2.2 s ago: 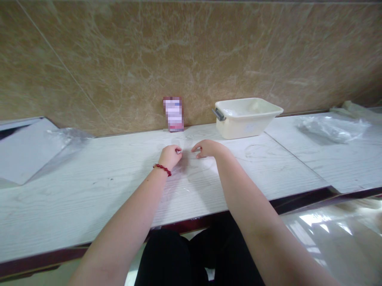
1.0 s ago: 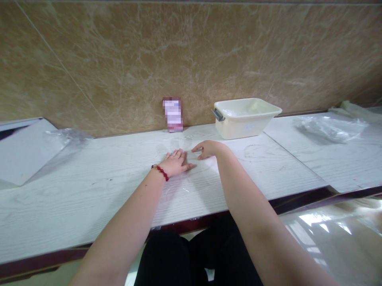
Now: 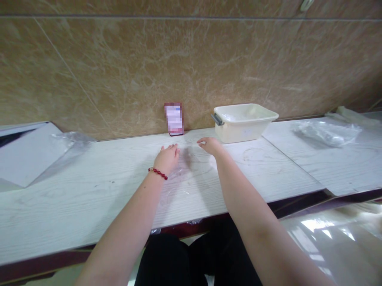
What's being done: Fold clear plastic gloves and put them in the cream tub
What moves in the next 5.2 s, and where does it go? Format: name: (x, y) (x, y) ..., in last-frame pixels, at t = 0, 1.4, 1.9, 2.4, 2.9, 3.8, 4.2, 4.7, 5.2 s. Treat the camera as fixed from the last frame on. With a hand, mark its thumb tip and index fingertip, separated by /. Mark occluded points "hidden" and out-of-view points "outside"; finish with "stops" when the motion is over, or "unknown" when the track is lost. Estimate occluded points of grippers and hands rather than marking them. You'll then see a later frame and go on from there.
clear plastic glove: (187, 168) (179, 175) (176, 180) (175, 189) (177, 190) (177, 170) (177, 169) stops
left hand: (178, 149)/(178, 145) (167, 199)/(170, 199) (161, 201)/(166, 197) (159, 230)/(163, 211) (162, 211)/(170, 200) (164, 167)/(164, 171) (166, 164)/(164, 166) (166, 161)/(165, 162) (165, 162)/(164, 163)
right hand: (199, 145)/(198, 143) (200, 178)/(197, 174) (199, 197)/(189, 177) (198, 198)/(183, 189) (200, 202)/(184, 197) (192, 162)/(193, 163) (191, 159)/(193, 162) (191, 159)/(193, 159) (190, 159)/(191, 159)

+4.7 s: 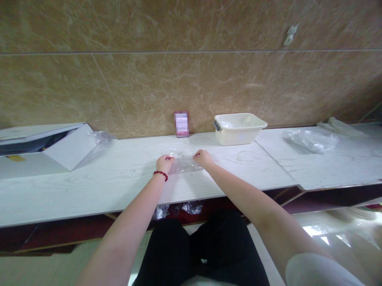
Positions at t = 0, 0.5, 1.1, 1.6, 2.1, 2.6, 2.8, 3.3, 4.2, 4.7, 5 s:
left hand: (174, 158)/(173, 159) (173, 159)/(172, 159) (171, 158)/(167, 152) (167, 169)/(163, 165) (173, 167)/(166, 164) (171, 166)/(168, 164) (180, 159)/(181, 155) (185, 163)/(186, 157) (182, 158)/(181, 152) (161, 157)/(160, 157) (166, 157)/(164, 155)
right hand: (194, 157)/(195, 157) (193, 157)/(194, 157) (193, 157)/(194, 155) (192, 157)/(194, 154) (192, 157)/(194, 154) (192, 158)/(194, 154) (192, 158)/(194, 154) (194, 153)/(196, 153) (198, 164)/(200, 160) (194, 149)/(197, 147) (194, 149)/(195, 147)

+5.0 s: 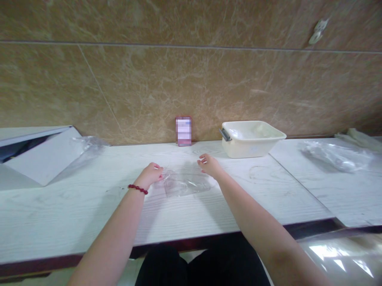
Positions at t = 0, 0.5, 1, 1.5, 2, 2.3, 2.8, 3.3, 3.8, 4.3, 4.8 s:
left hand: (164, 170)/(161, 169) (167, 175)/(166, 168) (172, 175)/(171, 169) (177, 176)/(175, 168) (186, 182)/(182, 168) unknown
right hand: (198, 161)/(199, 159) (199, 168)/(198, 160) (197, 169)/(198, 161) (200, 168)/(198, 162) (202, 163)/(199, 160) (203, 162)/(199, 159) (187, 178)/(184, 167) (188, 175)/(190, 165) (190, 175)/(193, 165) stops

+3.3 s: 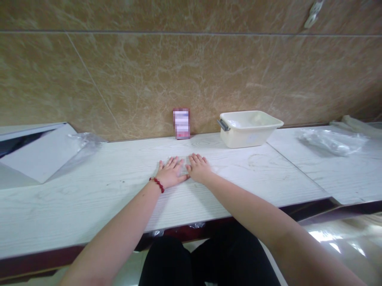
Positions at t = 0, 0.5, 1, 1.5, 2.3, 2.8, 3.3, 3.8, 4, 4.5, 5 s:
clear plastic glove: (186, 169) (183, 169) (180, 170) (180, 170) (180, 170) (186, 168) (188, 168) (187, 169) (187, 169) (187, 165) (199, 163)
left hand: (189, 176)/(184, 160) (184, 178)/(175, 158) (172, 183)/(168, 159) (161, 166)/(164, 165) (168, 165)/(169, 158) (184, 172)/(185, 162) unknown

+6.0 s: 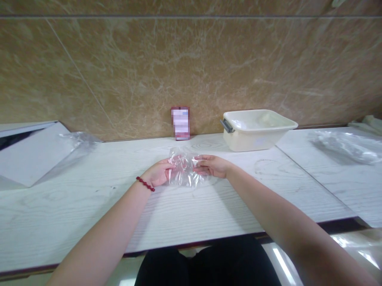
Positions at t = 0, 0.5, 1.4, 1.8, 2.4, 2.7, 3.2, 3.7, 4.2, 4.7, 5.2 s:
clear plastic glove: (186, 168) (185, 164) (190, 167) (189, 161) (188, 159) (190, 161) (190, 167) (188, 170) stops
left hand: (177, 167)/(182, 156) (177, 165)/(182, 156) (179, 162)/(179, 162) (177, 162)/(176, 157) (178, 161)/(180, 156) (182, 169)/(183, 159) (182, 171)/(183, 160) (180, 174)/(180, 163) (181, 178)/(184, 164) (182, 178)/(180, 163) (181, 178)/(177, 162)
right hand: (198, 164)/(194, 160) (199, 158)/(194, 156) (202, 159)/(202, 158) (201, 155)/(200, 148) (197, 163)/(198, 149) (198, 162)/(199, 150) (199, 165)/(197, 152) (211, 167)/(203, 170) (178, 177)/(178, 163) (183, 176)/(184, 164) (190, 173)/(192, 161)

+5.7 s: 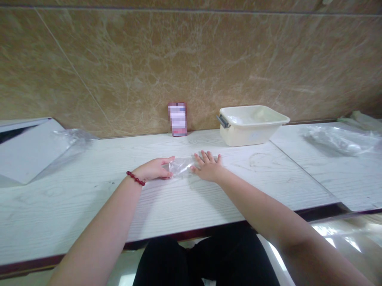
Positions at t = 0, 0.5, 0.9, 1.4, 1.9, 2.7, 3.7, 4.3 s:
clear plastic glove: (183, 167) (177, 158) (181, 152) (184, 149) (183, 156) stops
left hand: (173, 175)/(176, 158) (170, 162)/(167, 149) (177, 158)/(171, 142) (179, 155)/(169, 141) (179, 160)/(176, 144) (181, 163)/(182, 147) (183, 165)/(183, 148) (183, 165)/(183, 148)
right hand: (190, 167)/(195, 155) (178, 172)/(175, 178) (176, 168)/(172, 171) (189, 152)/(191, 153) (188, 154)/(188, 154) (191, 153)/(193, 148) (192, 150)/(195, 148) (190, 155)/(192, 155)

